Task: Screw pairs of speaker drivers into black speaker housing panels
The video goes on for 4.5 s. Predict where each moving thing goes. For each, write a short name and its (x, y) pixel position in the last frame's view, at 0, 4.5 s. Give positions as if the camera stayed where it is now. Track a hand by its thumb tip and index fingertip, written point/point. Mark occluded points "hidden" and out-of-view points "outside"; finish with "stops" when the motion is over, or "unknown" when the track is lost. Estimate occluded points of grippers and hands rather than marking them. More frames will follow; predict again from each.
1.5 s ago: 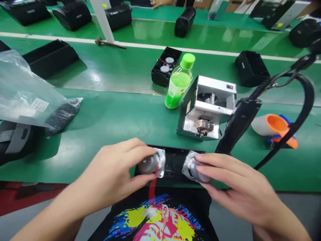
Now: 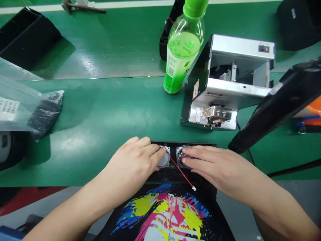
round silver speaker driver: (184, 157) (192, 159)
left hand: (158, 160)/(163, 152) (188, 165)/(187, 156)
right hand: (196, 166)/(183, 163) (277, 164)/(287, 162)

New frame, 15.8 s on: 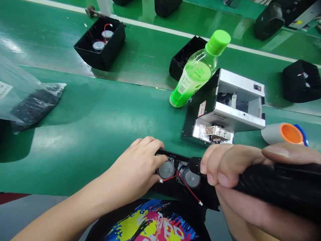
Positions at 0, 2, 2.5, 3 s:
black electric screwdriver: (261, 182) hidden hidden (235, 239)

